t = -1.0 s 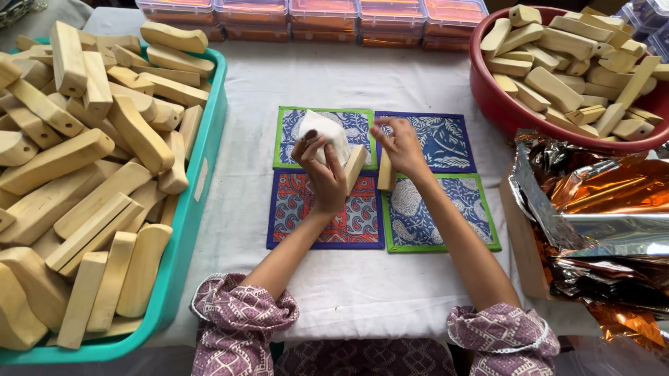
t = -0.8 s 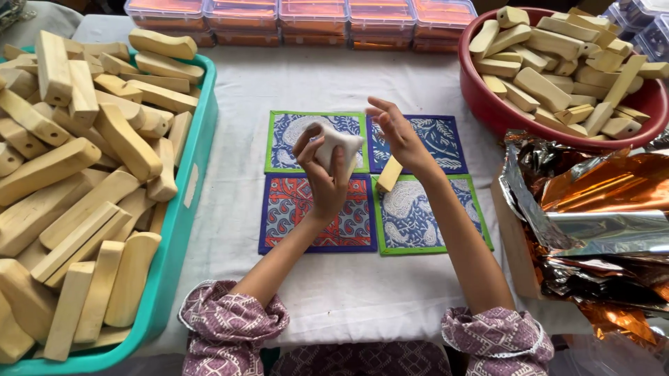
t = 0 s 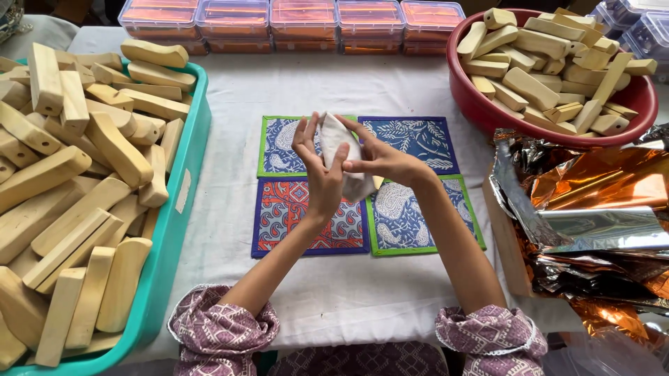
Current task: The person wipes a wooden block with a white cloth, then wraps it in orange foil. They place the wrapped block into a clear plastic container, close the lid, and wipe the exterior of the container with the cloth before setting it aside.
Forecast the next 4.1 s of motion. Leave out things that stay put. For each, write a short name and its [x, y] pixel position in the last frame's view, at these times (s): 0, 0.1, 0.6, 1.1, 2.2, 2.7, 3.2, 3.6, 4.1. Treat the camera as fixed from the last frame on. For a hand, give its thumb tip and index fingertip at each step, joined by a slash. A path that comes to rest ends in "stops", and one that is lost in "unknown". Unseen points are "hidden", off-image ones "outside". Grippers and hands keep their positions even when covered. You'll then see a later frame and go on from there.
white cloth: [343, 155] [350, 157] [400, 178] [391, 139] [390, 148] [409, 141] [379, 151] [380, 169] [368, 150]
slotted wooden block: [377, 182] [377, 182] [377, 182] [363, 181] [335, 157] [336, 162] [338, 161] [339, 145] [328, 143]
left hand: [344, 144]/[305, 118] [343, 144]/[306, 117] [334, 149]/[321, 134] [374, 182]/[361, 157] [343, 159]/[331, 147] [360, 165]/[326, 146] [363, 162]/[336, 143] [365, 149]/[331, 122] [323, 133]/[322, 122]
right hand: [349, 161]/[337, 116] [355, 159]/[343, 123] [392, 178]/[364, 154] [389, 132]/[394, 109] [403, 134]/[392, 129] [420, 126]/[398, 113] [409, 132]/[375, 125] [427, 132]/[371, 130] [398, 132]/[369, 132]

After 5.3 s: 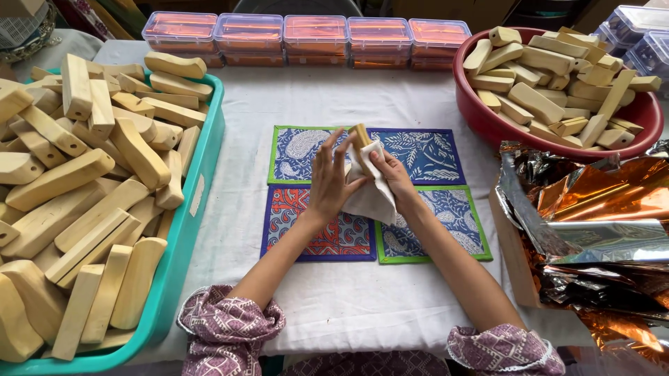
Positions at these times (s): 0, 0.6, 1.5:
white cloth: [371, 186] [394, 177] [376, 185]
slotted wooden block: [362, 143] [387, 173] [362, 160]
left hand: [369, 178]/[350, 134] [376, 180]/[377, 169] [364, 162]/[347, 131]
right hand: [378, 151]/[366, 146] [399, 143]/[392, 146] [382, 151]/[371, 154]

